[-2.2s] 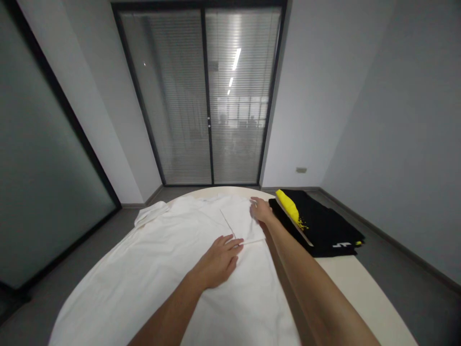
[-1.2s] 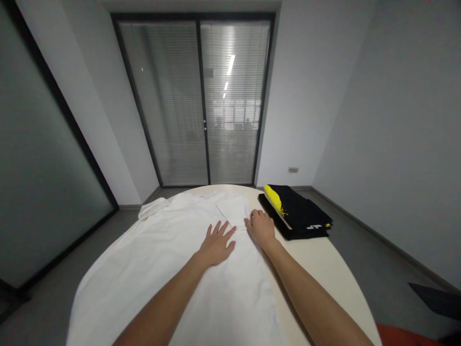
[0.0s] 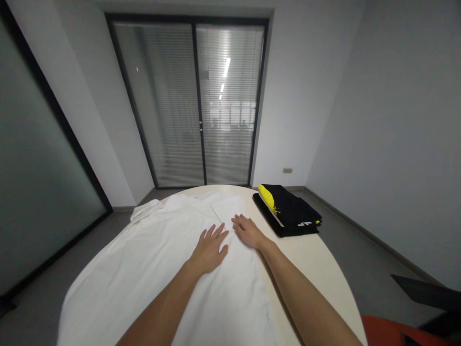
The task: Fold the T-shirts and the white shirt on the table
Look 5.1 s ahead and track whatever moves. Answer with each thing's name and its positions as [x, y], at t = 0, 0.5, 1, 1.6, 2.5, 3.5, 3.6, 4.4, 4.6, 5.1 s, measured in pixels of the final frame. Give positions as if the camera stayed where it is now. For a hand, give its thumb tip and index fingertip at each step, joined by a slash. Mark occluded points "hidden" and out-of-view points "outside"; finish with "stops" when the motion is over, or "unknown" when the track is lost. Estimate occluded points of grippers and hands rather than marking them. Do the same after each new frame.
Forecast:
white T-shirt: [174, 259] [173, 259] [178, 255] [176, 250] [175, 260] [181, 259] stops
left hand: [226, 247]/[229, 232] [227, 248]/[231, 233] [226, 248]/[231, 232] [228, 247]/[231, 231] [230, 246]/[230, 229] [238, 239]/[231, 224] [237, 239]/[231, 225] [236, 241]/[237, 228] stops
right hand: [234, 225]/[232, 218] [237, 224]/[235, 218] [231, 211]/[234, 205] [232, 202]/[238, 198] [244, 223]/[251, 227] [248, 217]/[251, 218] [248, 217]/[251, 215] [253, 231]/[255, 233] [251, 227]/[253, 224] [251, 226]/[251, 214]

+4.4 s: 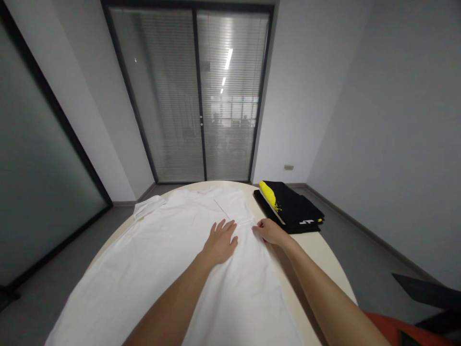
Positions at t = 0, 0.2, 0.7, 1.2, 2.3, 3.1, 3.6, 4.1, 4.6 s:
white T-shirt: [181, 258] [182, 257] [182, 256] [181, 256] [180, 256] [177, 258] [170, 261] stops
left hand: [236, 238]/[237, 225] [236, 238]/[237, 225] [236, 238]/[237, 226] [232, 234]/[236, 227] [229, 232]/[237, 227] [227, 224]/[233, 224] [221, 223]/[226, 223] [220, 226]/[223, 223] [219, 227]/[221, 223]
right hand: [253, 228]/[256, 230] [252, 224]/[254, 221] [252, 223]/[252, 211] [243, 225]/[242, 209] [247, 260]/[258, 256] [235, 296]/[233, 272] outside/[222, 334] outside [222, 345]/outside

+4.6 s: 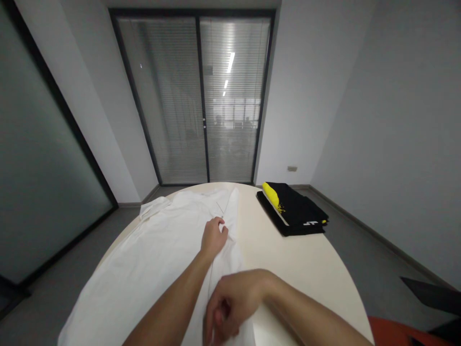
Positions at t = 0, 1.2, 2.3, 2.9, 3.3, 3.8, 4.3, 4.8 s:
white T-shirt: [173, 259] [174, 260] [188, 255] [192, 251] [192, 252] [187, 253] [188, 255] [202, 251]
left hand: [223, 228]/[224, 224] [214, 234]/[208, 222] [228, 235]/[220, 219] [235, 239]/[234, 238] [234, 237]/[233, 239] [222, 232]/[221, 232] [223, 235]/[226, 230] [239, 231]/[240, 225]
right hand: [227, 344]/[214, 344] [242, 217]/[241, 214] [243, 201]/[251, 202] [240, 199]/[247, 200] [241, 195]/[245, 197] [222, 195]/[223, 195] [236, 201]/[240, 203] [249, 198]/[253, 199]

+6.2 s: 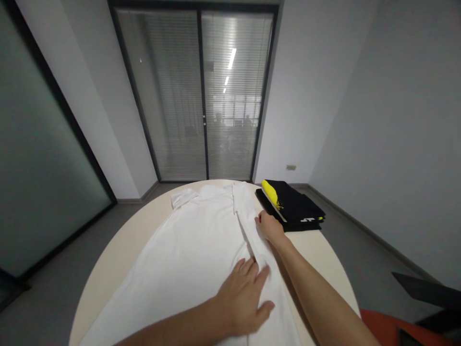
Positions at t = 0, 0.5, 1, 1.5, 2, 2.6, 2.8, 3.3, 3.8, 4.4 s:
left hand: [274, 308]/[270, 270] [272, 330]/[274, 281] [266, 305]/[272, 281] [259, 314]/[262, 311] [266, 336]/[264, 335] outside outside outside outside/[282, 340] [276, 325]/[284, 319]
right hand: [258, 218]/[260, 220] [259, 222]/[263, 228] [260, 223]/[265, 228] [247, 225]/[252, 228] [242, 233]/[245, 235] [237, 228]/[238, 232] [235, 233]/[236, 235] [239, 231]/[234, 232] [238, 234]/[232, 223] [244, 236]/[239, 226]

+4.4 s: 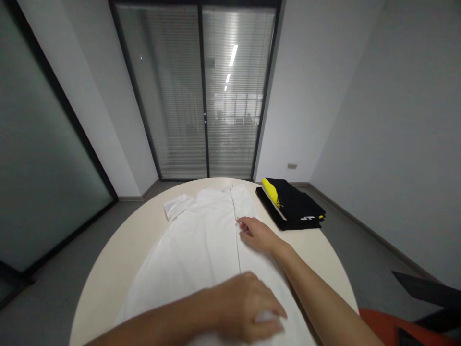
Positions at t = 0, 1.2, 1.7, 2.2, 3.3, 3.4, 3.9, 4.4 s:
white T-shirt: [210, 259] [206, 248] [206, 247] [206, 248] [211, 247] [213, 247] [217, 248] [215, 252]
left hand: [274, 321]/[282, 315] [236, 240]/[235, 225] [237, 240]/[235, 225] [238, 241]/[234, 222] [246, 237]/[244, 221] [248, 234]/[246, 219] [204, 210]/[202, 202] [166, 208]/[160, 202]
right hand: [243, 234]/[238, 223] [234, 199]/[237, 198] [231, 196]/[233, 197] [231, 198]/[233, 199] [238, 198]/[239, 195] [239, 197]/[241, 194] [240, 197]/[241, 199] [229, 209]/[231, 206]

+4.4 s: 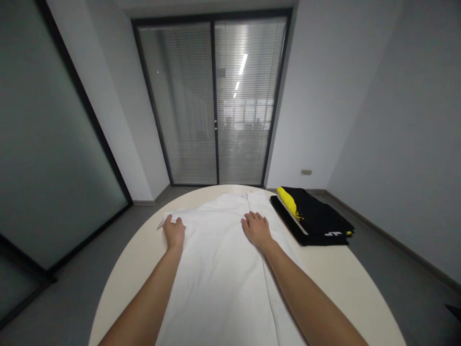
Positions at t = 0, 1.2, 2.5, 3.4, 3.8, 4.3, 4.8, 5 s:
left hand: [179, 217]/[173, 210] [199, 222]/[200, 220] [231, 259]/[233, 256] [218, 227]/[218, 215] [203, 214]/[204, 214] [187, 208]/[186, 200] [235, 269]/[240, 244] [242, 281]/[246, 249]
right hand: [243, 220]/[245, 216] [239, 223]/[237, 216] [229, 225]/[226, 215] [238, 215]/[233, 208] [241, 213]/[238, 209] [235, 228]/[236, 217] [236, 230]/[237, 220] [237, 232]/[237, 222]

